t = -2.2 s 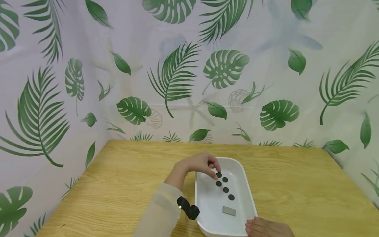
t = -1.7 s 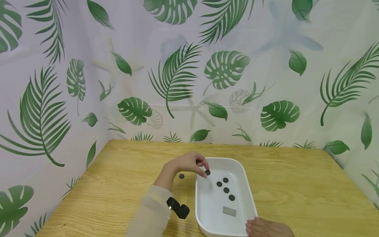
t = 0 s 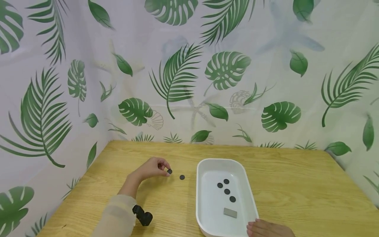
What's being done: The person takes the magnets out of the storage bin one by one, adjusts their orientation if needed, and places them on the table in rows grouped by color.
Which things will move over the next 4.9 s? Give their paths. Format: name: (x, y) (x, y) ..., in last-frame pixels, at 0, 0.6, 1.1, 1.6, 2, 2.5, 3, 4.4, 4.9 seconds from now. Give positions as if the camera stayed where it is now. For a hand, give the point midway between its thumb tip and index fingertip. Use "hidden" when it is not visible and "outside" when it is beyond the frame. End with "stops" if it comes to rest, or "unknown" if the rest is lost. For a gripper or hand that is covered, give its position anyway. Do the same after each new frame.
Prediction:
left hand: (177, 168) (178, 171) (179, 172) (179, 171) (178, 170) (181, 167) (188, 160) (217, 161) (227, 169)

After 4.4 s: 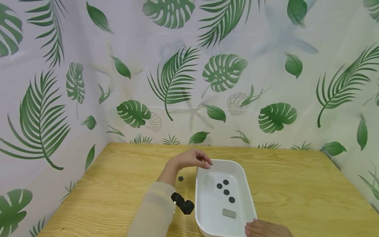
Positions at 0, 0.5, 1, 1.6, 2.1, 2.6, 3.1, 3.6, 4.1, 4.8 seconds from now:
round black magnet: (219, 186) (219, 186) (219, 186) (219, 186) (219, 185) (221, 186) (223, 185) (227, 179) (227, 171) (215, 165)
left hand: (215, 162) (225, 170) (228, 175) (223, 179) (221, 181) (224, 180) (225, 180) (229, 175) (229, 168) (218, 164)

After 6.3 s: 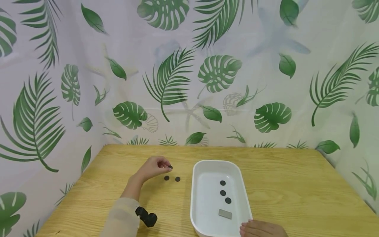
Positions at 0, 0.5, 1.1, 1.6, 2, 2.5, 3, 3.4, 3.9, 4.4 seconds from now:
round black magnet: (170, 167) (157, 172) (153, 176) stops
left hand: (178, 164) (167, 169) (163, 171) (164, 172) (164, 171) (166, 168) (176, 162) (188, 159) (202, 156) (218, 160)

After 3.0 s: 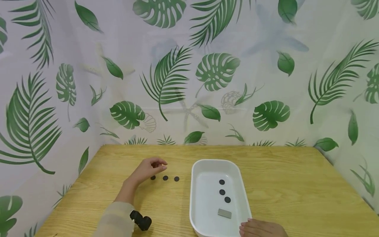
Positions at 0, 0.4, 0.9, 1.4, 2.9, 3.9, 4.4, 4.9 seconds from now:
left hand: (175, 162) (187, 158) (201, 156) (217, 159) (230, 183) (229, 191) stops

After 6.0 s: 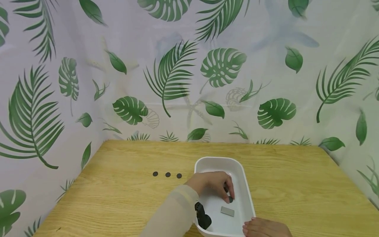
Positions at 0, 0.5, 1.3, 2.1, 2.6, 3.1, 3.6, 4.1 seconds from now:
round black magnet: (231, 199) (232, 197) (236, 183) (231, 164) (219, 154) (203, 154) (182, 156) (177, 165)
left hand: (233, 192) (234, 191) (239, 179) (234, 162) (223, 153) (209, 152) (190, 155) (185, 162)

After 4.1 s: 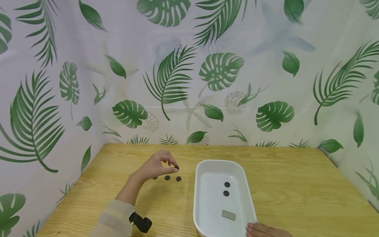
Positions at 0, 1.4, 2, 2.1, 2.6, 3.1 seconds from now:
round black magnet: (176, 168) (177, 191) stops
left hand: (185, 165) (186, 187) (186, 179) (187, 177) (194, 176) (206, 167)

